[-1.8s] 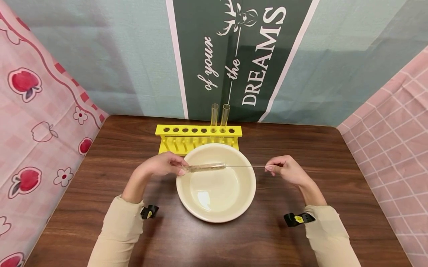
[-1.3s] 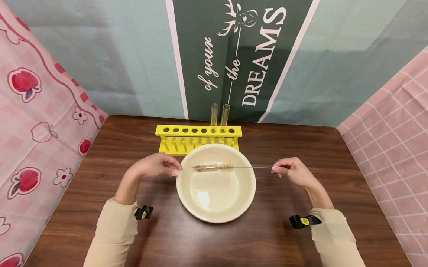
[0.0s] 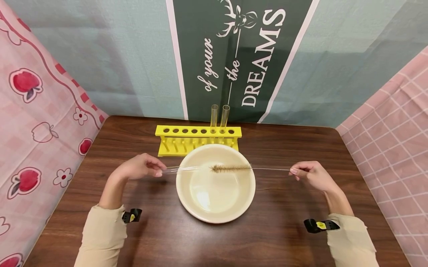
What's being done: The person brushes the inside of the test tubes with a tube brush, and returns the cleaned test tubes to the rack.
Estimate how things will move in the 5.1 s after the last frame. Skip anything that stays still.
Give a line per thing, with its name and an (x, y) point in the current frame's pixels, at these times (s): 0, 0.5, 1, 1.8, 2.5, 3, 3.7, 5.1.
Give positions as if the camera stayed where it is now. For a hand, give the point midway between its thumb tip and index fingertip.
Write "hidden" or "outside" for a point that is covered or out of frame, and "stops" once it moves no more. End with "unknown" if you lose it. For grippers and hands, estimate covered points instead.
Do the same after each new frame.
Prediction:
clear glass test tube: (176, 170) (182, 171) (185, 170) (188, 169) (189, 168) (188, 168) (188, 169) (197, 167)
wire-handled tube brush: (254, 168) (248, 169) (248, 169) (244, 168) (241, 167) (240, 167) (241, 168) (227, 167)
left hand: (166, 173) (172, 174) (174, 174) (180, 171) (180, 169) (180, 170) (181, 171) (188, 169)
right hand: (298, 174) (290, 173) (290, 174) (284, 175) (280, 173) (279, 174) (279, 174) (266, 173)

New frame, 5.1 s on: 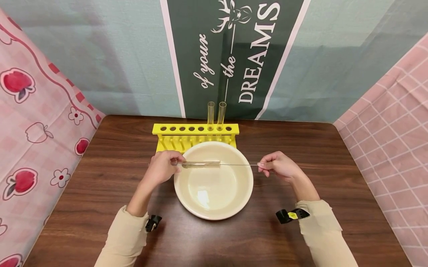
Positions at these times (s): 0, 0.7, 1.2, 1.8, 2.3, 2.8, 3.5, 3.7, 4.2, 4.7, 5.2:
clear glass test tube: (194, 165) (202, 169) stops
wire-handled tube brush: (225, 164) (216, 168) (214, 168) (213, 167) (213, 167) (214, 167) stops
left hand: (185, 167) (198, 173) (199, 174) (198, 173) stops
right hand: (263, 169) (249, 171) (246, 172) (246, 171) (246, 171) (248, 170) (249, 170) (250, 170) (251, 170) stops

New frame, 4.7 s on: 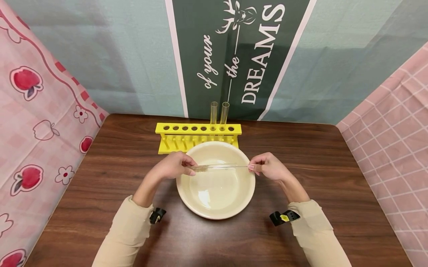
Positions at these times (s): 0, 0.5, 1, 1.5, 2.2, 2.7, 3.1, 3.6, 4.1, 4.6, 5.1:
clear glass test tube: (205, 168) (205, 168) (203, 168) (198, 170) (197, 171) (195, 171) (195, 171) (196, 170) (195, 170) stops
wire-handled tube brush: (218, 167) (219, 167) (221, 167) (225, 168) stops
left hand: (198, 172) (197, 172) (195, 173) (190, 174) (187, 177) (185, 177) (183, 176) (183, 175) (181, 176) (176, 174) (176, 173)
right hand: (254, 170) (256, 171) (258, 170) (263, 171) (267, 173) stops

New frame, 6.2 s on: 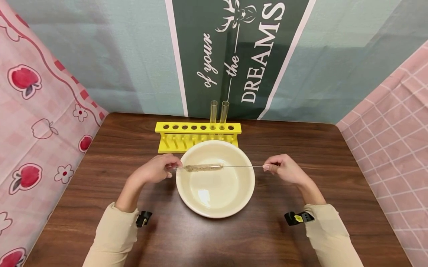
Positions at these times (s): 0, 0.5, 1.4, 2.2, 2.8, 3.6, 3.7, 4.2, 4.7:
clear glass test tube: (193, 168) (192, 169) (190, 169) (188, 169) (187, 170) (169, 169) (169, 169) (170, 168) (174, 167)
wire-handled tube brush: (229, 167) (230, 167) (231, 167) (233, 167) (235, 168) (257, 164) (259, 165) (252, 167) (248, 168)
left hand: (177, 173) (177, 174) (174, 174) (172, 174) (169, 176) (150, 176) (150, 176) (154, 171) (159, 170)
right hand: (270, 170) (271, 171) (272, 171) (274, 172) (277, 171) (300, 171) (302, 172) (295, 173) (290, 173)

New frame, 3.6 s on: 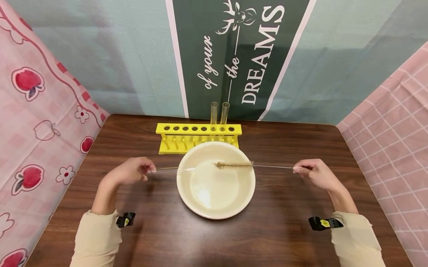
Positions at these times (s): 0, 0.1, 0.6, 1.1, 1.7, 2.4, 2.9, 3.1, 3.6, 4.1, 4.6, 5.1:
clear glass test tube: (170, 170) (170, 170) (171, 169) (175, 168) (177, 170) (178, 170) (180, 171) (182, 169) (185, 167) (188, 166) (190, 167) (194, 168)
wire-handled tube brush: (257, 165) (259, 166) (252, 168) (248, 168) (245, 171) (245, 170) (241, 170) (240, 168) (233, 166) (228, 165) (218, 167) (214, 168)
left hand: (151, 177) (151, 177) (155, 172) (160, 171) (161, 172) (162, 173) (165, 174) (167, 172) (170, 171) (174, 170) (178, 171) (181, 171)
right hand: (300, 172) (302, 172) (296, 174) (291, 174) (287, 174) (286, 175) (281, 174) (279, 174) (274, 172) (269, 171) (258, 170) (252, 171)

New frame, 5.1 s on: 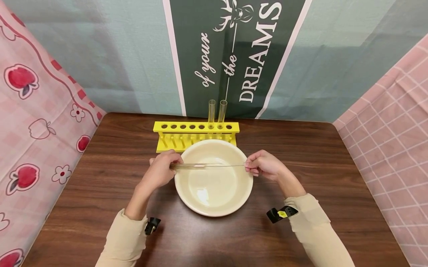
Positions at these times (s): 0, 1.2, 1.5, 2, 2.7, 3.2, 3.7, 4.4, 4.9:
right hand: (250, 168) (241, 169) (241, 169) (241, 171) (242, 172) (244, 172) (246, 170) (249, 170) (252, 169)

